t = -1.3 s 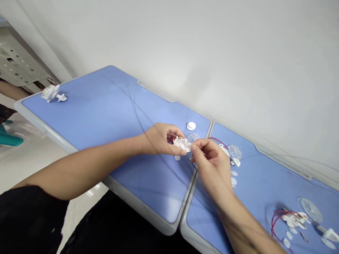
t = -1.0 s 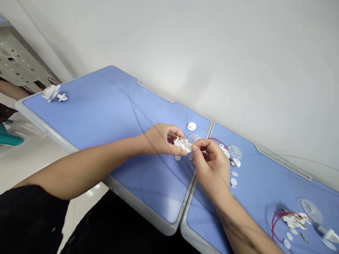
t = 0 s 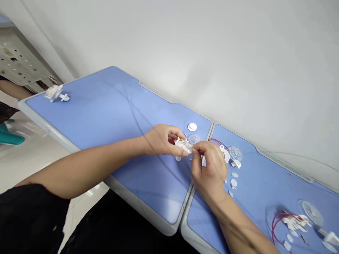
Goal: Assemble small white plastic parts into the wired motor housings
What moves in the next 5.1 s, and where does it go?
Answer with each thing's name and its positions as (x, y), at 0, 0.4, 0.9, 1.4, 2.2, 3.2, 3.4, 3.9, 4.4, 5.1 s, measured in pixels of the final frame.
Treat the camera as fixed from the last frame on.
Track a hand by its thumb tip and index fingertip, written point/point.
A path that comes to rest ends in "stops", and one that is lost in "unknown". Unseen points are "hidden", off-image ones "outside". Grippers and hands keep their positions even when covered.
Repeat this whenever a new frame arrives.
left hand: (187, 157)/(186, 143) (186, 155)/(186, 143) (186, 156)/(186, 141) (186, 156)/(188, 137) (186, 155)/(188, 135) (186, 158)/(190, 139) stops
right hand: (197, 150)/(192, 151) (194, 150)/(190, 150) (194, 150)/(191, 150) (195, 150)/(191, 150) (196, 147)/(190, 144) (192, 150)/(189, 147) stops

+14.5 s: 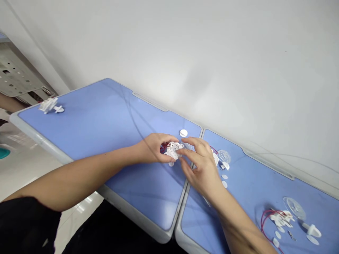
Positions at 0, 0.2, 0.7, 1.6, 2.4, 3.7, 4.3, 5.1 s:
small white plastic gear: (179, 155) (178, 156) (179, 156) (178, 154) (186, 153) (174, 172) stops
left hand: (175, 162)/(180, 146) (174, 164)/(180, 147) (174, 163)/(180, 147) (173, 162)/(178, 148) (176, 163)/(178, 147) (177, 155)/(176, 140) (178, 158)/(176, 144) (180, 158)/(178, 143)
right hand: (184, 157)/(177, 153) (183, 156)/(177, 155) (183, 157)/(177, 157) (183, 154)/(177, 155) (192, 155)/(187, 157) (184, 159)/(176, 150) (183, 160)/(174, 152) (186, 157)/(177, 150)

